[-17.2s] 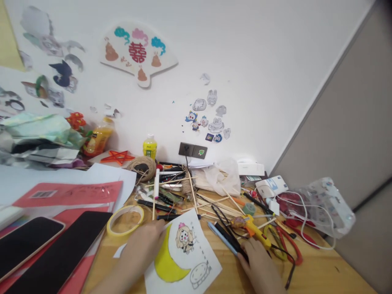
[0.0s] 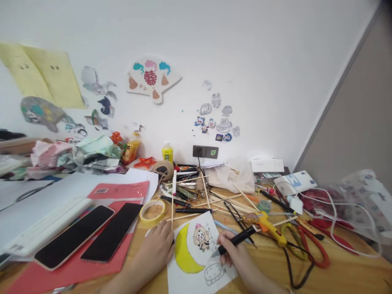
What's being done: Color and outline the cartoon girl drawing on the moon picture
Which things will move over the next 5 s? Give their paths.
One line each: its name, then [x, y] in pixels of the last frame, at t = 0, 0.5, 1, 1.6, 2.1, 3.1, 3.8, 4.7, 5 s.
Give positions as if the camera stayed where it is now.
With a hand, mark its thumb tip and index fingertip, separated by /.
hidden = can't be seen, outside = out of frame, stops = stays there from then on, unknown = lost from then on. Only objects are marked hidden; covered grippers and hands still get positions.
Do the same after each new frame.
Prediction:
paper with girl and moon drawing: [197, 256] [197, 256] [197, 256] [197, 256] [208, 260] [212, 281] [214, 286] stops
black marker: [236, 240] [250, 232] [248, 233] [251, 228] [251, 231] [241, 235] stops
black marker cap: hidden hidden [200, 220] [198, 219] [198, 219] [206, 234] stops
left hand: [172, 241]/[173, 239] [189, 216]/[190, 221] [201, 229]/[201, 226] [203, 232]/[201, 226] [202, 229]/[202, 224] [206, 244]/[208, 242] [206, 245]/[208, 244] stops
right hand: [218, 232]/[219, 245] [231, 222]/[229, 229] [233, 226]/[228, 231] [239, 219]/[235, 224] [232, 224]/[234, 229] [226, 232]/[233, 244] [225, 239]/[230, 249] [226, 237]/[231, 247] [227, 235]/[232, 246]

